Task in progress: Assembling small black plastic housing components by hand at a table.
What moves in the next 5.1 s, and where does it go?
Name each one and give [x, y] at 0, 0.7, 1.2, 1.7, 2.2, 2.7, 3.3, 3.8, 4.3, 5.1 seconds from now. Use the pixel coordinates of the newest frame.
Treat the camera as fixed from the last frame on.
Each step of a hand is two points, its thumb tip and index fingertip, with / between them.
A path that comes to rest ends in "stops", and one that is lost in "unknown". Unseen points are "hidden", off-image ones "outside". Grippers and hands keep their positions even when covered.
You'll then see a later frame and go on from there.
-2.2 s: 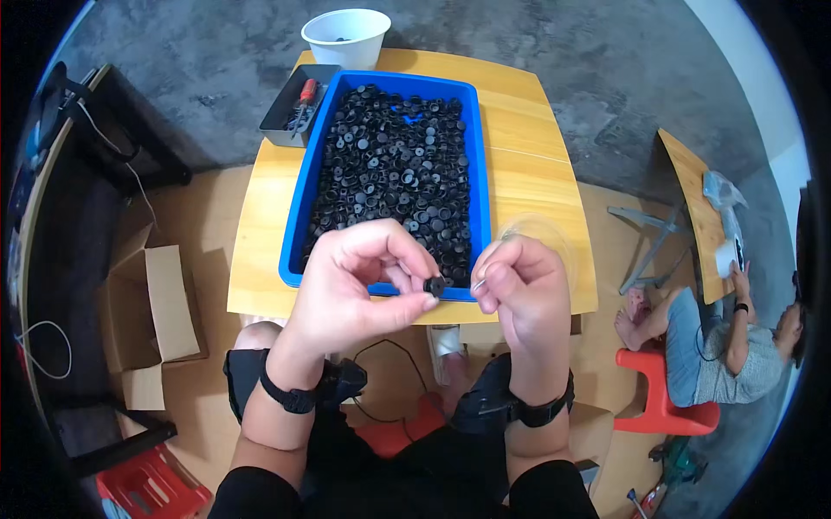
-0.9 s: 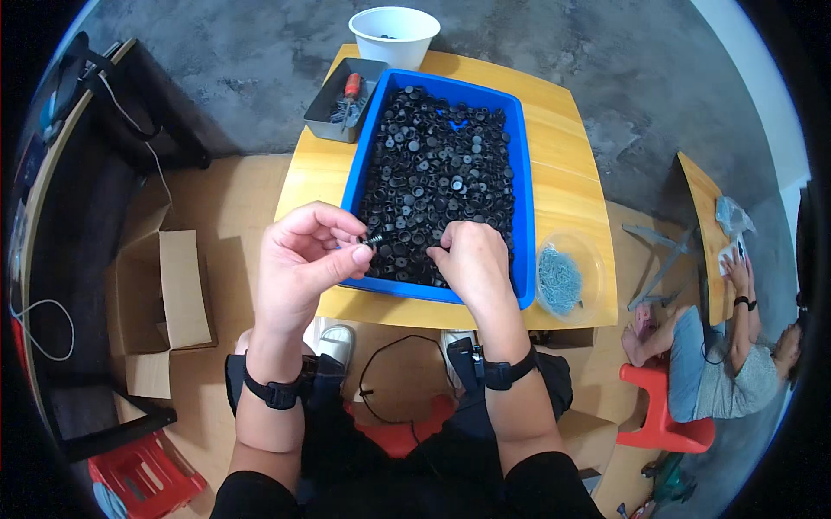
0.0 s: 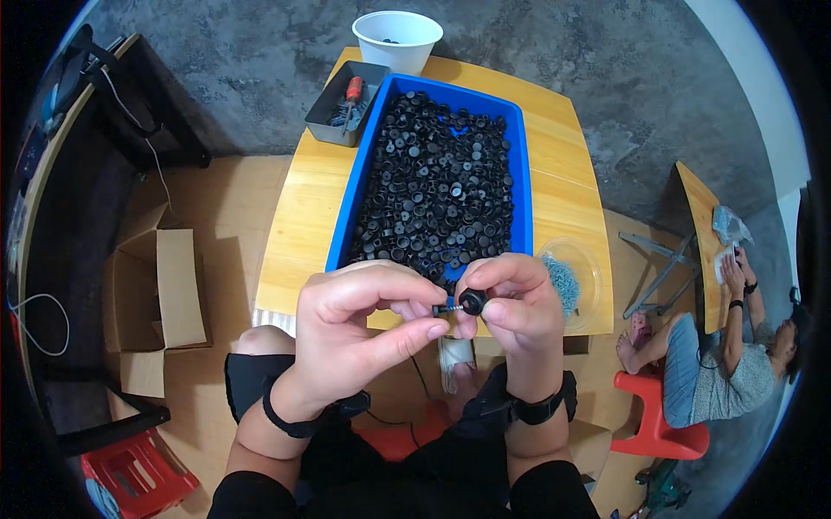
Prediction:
small black plastic disc: [436, 310] [450, 313] [458, 320] [462, 324] [463, 332] [464, 336] [465, 336] hidden hidden [463, 384]
black plastic housing cap: [473, 301] [465, 309] [472, 317] [474, 319] [474, 325] [474, 328] [477, 331] [475, 330] [475, 334] [464, 376]
left hand: [439, 327]/[438, 298] [444, 326]/[444, 306] [452, 334]/[452, 315] [455, 345]/[453, 316] [462, 348]/[460, 326] [451, 351]/[456, 338] [459, 351]/[458, 343] [455, 350]/[456, 334] [461, 353]/[455, 337] [475, 391]/[484, 333]
right hand: [485, 313]/[467, 282] [460, 333]/[458, 283] [464, 340]/[463, 293] [470, 343]/[463, 292] [489, 339]/[457, 299] [487, 347]/[466, 304] [483, 350]/[467, 305] [475, 349]/[462, 308] [473, 351]/[461, 310] [478, 381]/[458, 364]

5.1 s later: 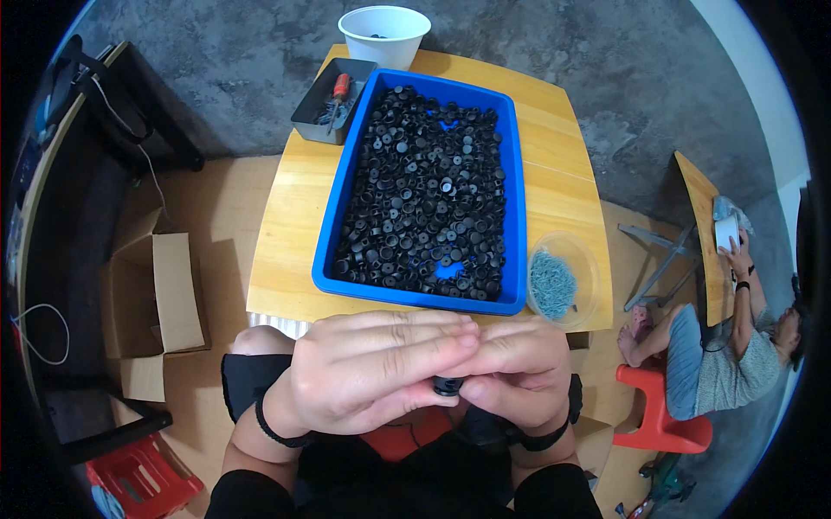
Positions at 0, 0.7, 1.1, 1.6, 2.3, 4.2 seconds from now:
black plastic housing cap: [448, 383] [543, 271] hidden hidden hidden hidden
small black plastic disc: hidden hidden hidden hidden [447, 260] [365, 221]
left hand: [459, 400]/[468, 338] [432, 301]/[430, 237] [409, 244]/[414, 232] [435, 266]/[431, 255] [445, 270]/[441, 254] [358, 227]/[366, 204]
right hand: [464, 388]/[441, 370] [539, 282]/[537, 249] [648, 281]/[646, 277] [583, 261]/[586, 257] [547, 260]/[551, 260] [429, 259]/[444, 260]

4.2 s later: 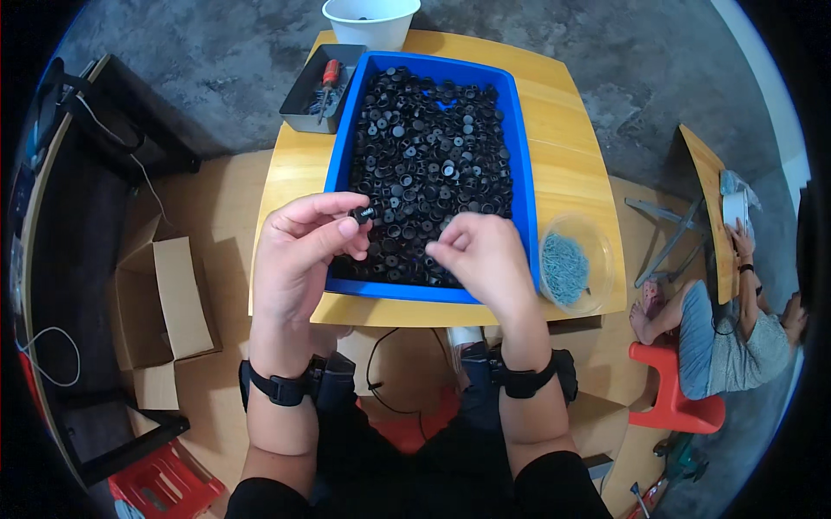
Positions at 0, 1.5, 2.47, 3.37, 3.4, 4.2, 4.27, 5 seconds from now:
small black plastic disc: [360, 215] [432, 238] [426, 232] [447, 284] [447, 284] [455, 285] [455, 285] [459, 298]
small silver screw: [370, 211] hidden [435, 229] [462, 279] [461, 279] hidden hidden hidden
black plastic housing cap: hidden [444, 235] [462, 223] [475, 273] [474, 275] [470, 281] [471, 281] [472, 291]
left hand: [352, 223]/[360, 197] [420, 245]/[430, 232] [409, 229]/[427, 218] [444, 303]/[439, 264] [445, 303]/[439, 265] [452, 311]/[447, 275] [453, 311]/[446, 276] [464, 324]/[445, 289]
right hand: [434, 249]/[449, 249] [439, 248]/[440, 220] [464, 224]/[463, 208] [477, 299]/[468, 249] [477, 300]/[467, 250] [469, 302]/[461, 256] [468, 303]/[462, 254] [471, 307]/[455, 261]

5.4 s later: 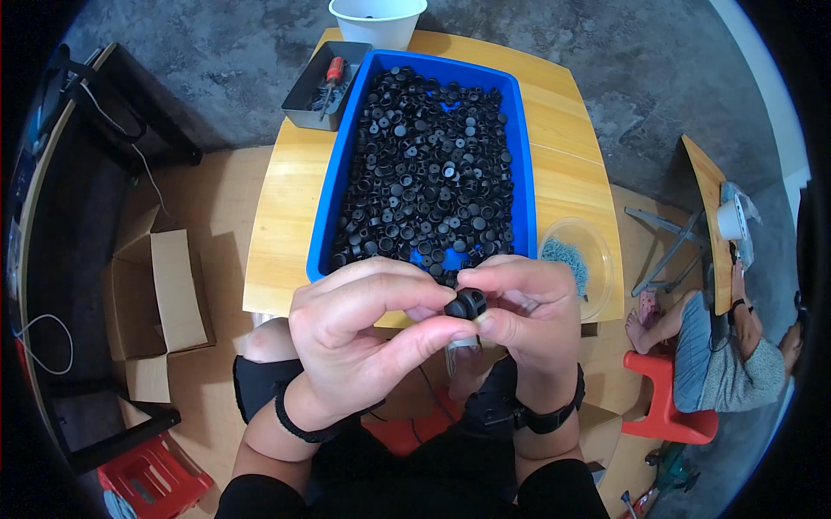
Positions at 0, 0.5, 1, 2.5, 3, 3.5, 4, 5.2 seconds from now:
small black plastic disc: [457, 309] [464, 356] [466, 374] hidden hidden hidden hidden hidden
black plastic housing cap: [471, 302] [470, 345] [467, 366] hidden hidden hidden hidden hidden
small black plastic disc: hidden hidden hidden hidden [486, 245] [449, 226] hidden hidden
small silver screw: hidden hidden hidden hidden [574, 265] hidden hidden [502, 309]
left hand: [468, 333]/[442, 296] [488, 371]/[466, 261] [476, 376]/[469, 319] [454, 260]/[461, 241] [481, 247]/[491, 226] [456, 241]/[459, 212] [459, 262]/[451, 255] [482, 300]/[490, 280]
right hand: [475, 328]/[464, 272] [482, 360]/[452, 322] [496, 386]/[454, 349] [545, 270]/[550, 264] [578, 268]/[574, 264] [557, 267]/[558, 265] [555, 269]/[555, 272] [508, 312]/[511, 316]

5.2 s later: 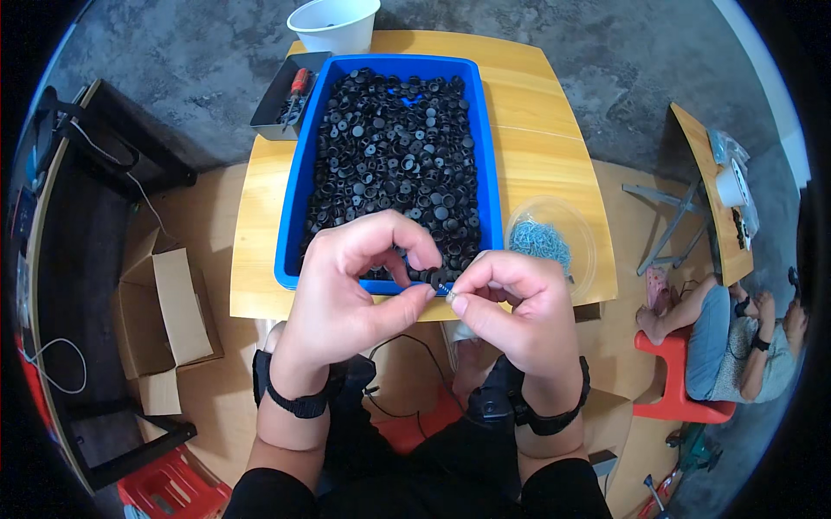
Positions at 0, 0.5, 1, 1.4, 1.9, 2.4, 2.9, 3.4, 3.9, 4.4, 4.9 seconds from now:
small black plastic disc: [434, 276] [433, 281] [433, 285] [403, 257] [331, 232] [333, 232] [365, 251] [375, 277] [379, 284] [378, 285] [382, 292]
small silver screw: [449, 295] [455, 293] [411, 270] [378, 252] [340, 230] [343, 229] [378, 251] [392, 276] hidden hidden hidden
black plastic housing cap: hidden hidden hidden hidden hidden [390, 231] [392, 237] [410, 274] [398, 281] stops
left hand: [427, 287]/[429, 266] [432, 294]/[441, 282] [420, 292]/[431, 272] [394, 273]/[397, 243] [324, 241]/[322, 217] [328, 239]/[328, 221] [360, 263]/[359, 234] [373, 307]/[362, 269] [377, 308]/[367, 276] [378, 307]/[369, 275] [378, 309]/[373, 281]
right hand: [456, 298]/[460, 302] [466, 298]/[471, 304] [452, 293]/[453, 271] [419, 254]/[423, 230] [389, 255]/[396, 241] [395, 247]/[396, 228] [396, 255]/[392, 217] [407, 297]/[406, 247] [397, 304]/[390, 259] [396, 305]/[389, 260] [403, 307]/[392, 263]

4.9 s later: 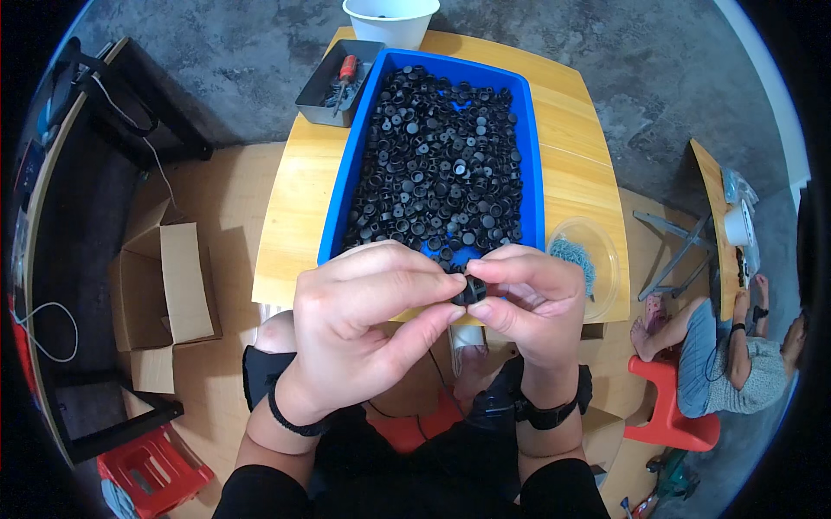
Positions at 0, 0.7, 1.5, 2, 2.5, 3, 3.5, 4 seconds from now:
small black plastic disc: [461, 295] [454, 326] [477, 316] hidden hidden hidden hidden hidden
black plastic housing cap: [474, 289] [459, 309] [477, 307] hidden hidden hidden hidden hidden
small black plastic disc: hidden hidden hidden hidden hidden hidden [513, 250] [497, 262]
left hand: [452, 311]/[456, 283] [461, 348]/[462, 274] [478, 321]/[484, 272] [430, 236]/[431, 224] [457, 250]/[461, 239] [459, 249]/[461, 240] [511, 257]/[520, 238] [505, 275]/[514, 263]
right hand: [472, 310]/[471, 267] [467, 325]/[457, 295] [478, 331]/[471, 298] [653, 275]/[656, 267] [599, 253]/[601, 246] [563, 260]/[566, 265] [571, 257]/[558, 229] [518, 262]/[505, 193]

